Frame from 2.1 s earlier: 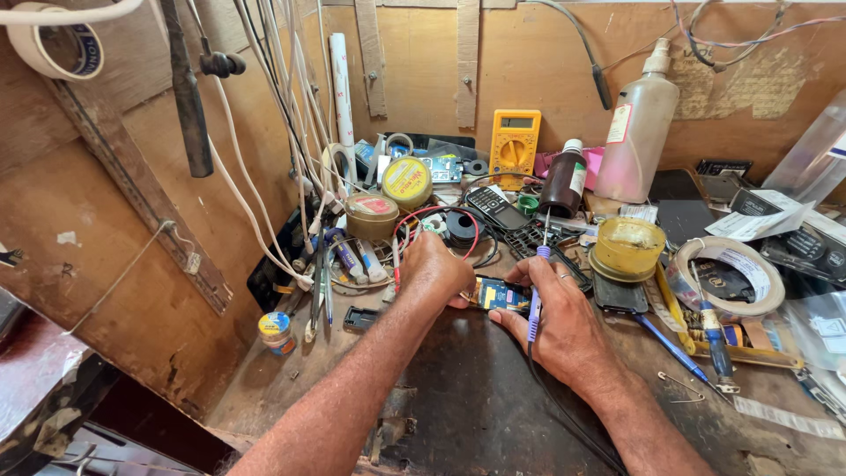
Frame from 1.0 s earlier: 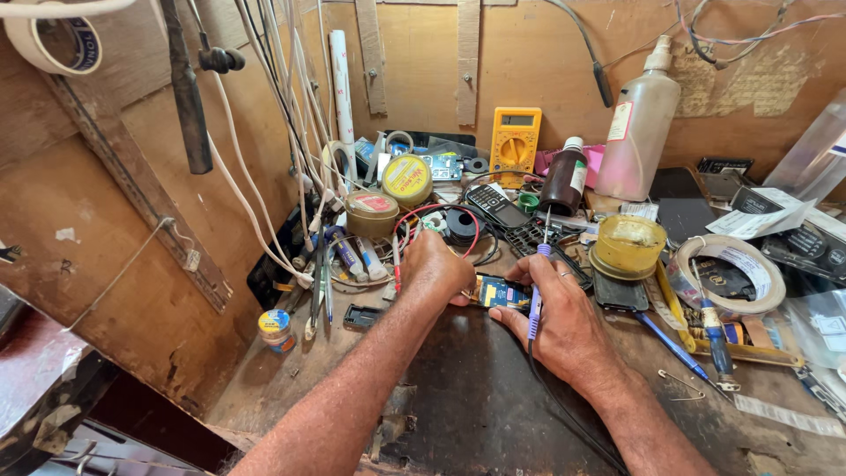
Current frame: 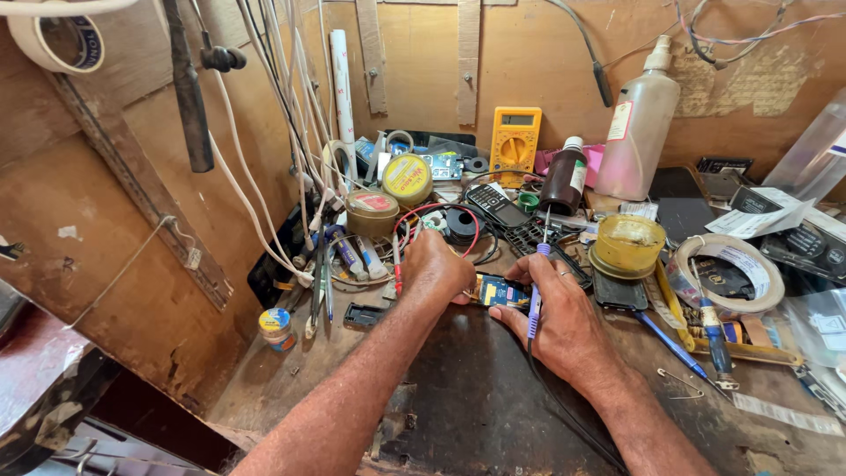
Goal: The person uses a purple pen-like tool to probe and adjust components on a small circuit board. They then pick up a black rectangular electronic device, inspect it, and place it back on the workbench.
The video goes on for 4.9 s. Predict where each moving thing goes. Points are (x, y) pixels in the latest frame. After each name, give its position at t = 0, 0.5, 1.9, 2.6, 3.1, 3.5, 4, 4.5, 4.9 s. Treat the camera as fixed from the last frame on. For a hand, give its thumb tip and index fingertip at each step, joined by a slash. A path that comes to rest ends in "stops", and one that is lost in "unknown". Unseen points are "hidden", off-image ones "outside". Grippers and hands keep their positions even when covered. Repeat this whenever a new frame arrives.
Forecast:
purple soldering iron: (537, 294) (537, 294) (538, 294) (538, 294) (539, 294) (545, 293) (577, 294) (562, 283) (560, 283)
right hand: (494, 315)/(517, 273) (493, 315)/(517, 274) (494, 315)/(517, 272) (496, 314)/(518, 272) (495, 314)/(518, 272) (501, 306)/(522, 272) (552, 260)/(540, 236) (534, 268)/(531, 241) (531, 271)/(529, 244)

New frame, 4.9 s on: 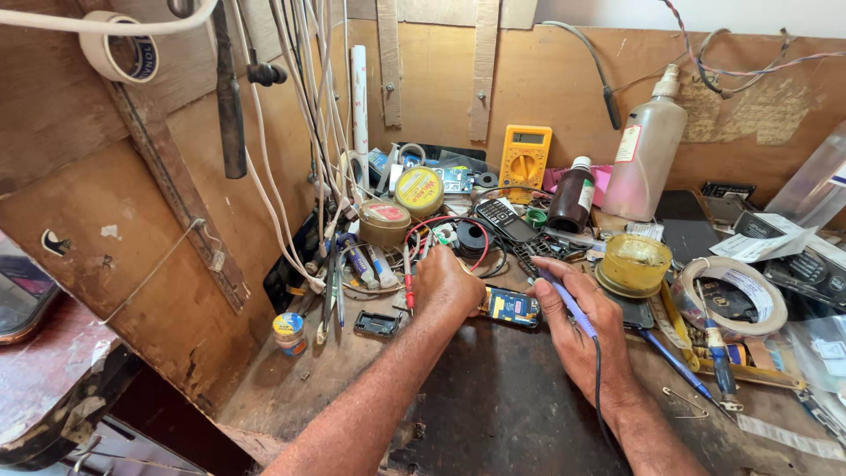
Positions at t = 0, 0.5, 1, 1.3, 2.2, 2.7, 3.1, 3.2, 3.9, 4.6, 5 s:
purple soldering iron: (566, 299) (570, 298) (589, 305) (589, 305) (592, 303) (590, 305) (588, 307) (587, 307) (583, 308) stops
right hand: (538, 286)/(536, 259) (540, 285)/(547, 268) (552, 294)/(553, 292) (555, 295)/(553, 289) (554, 292)/(551, 287) (552, 298)/(550, 296) (549, 300)/(549, 298) (548, 300)/(548, 297) stops

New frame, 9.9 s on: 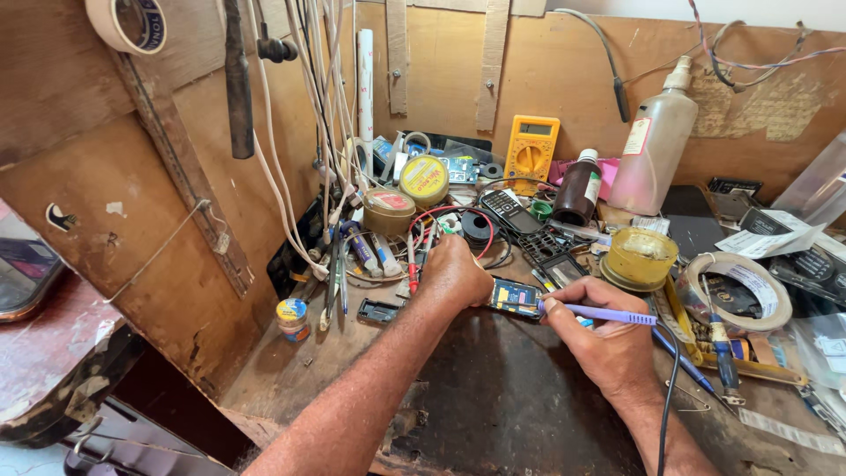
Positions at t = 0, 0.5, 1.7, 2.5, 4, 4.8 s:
purple soldering iron: (592, 312) (589, 312) (601, 302) (609, 291) (591, 340) (588, 339)
left hand: (482, 287)/(451, 258) (482, 287)/(455, 264) (470, 290)/(449, 271) (484, 309)/(495, 256) (480, 314)/(483, 301) (480, 313)/(485, 301)
right hand: (548, 304)/(549, 303) (548, 305)/(548, 304) (563, 290)/(563, 287) (573, 279)/(569, 268) (549, 334)/(548, 319) (547, 333)/(547, 317)

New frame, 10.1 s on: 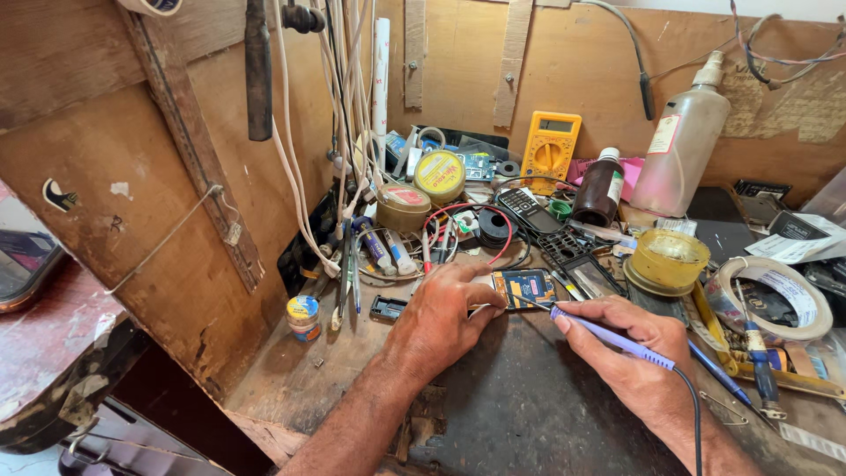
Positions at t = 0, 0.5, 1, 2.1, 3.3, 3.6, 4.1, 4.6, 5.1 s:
left hand: (495, 314)/(499, 302) (495, 313)/(500, 302) (494, 312)/(499, 302) (493, 313)/(498, 302) (493, 289)/(491, 262) (500, 288)/(493, 263) stops
right hand: (564, 328)/(561, 308) (566, 327)/(562, 306) (565, 328)/(560, 305) (565, 327)/(560, 304) (570, 310)/(567, 299) (562, 321)/(561, 306) stops

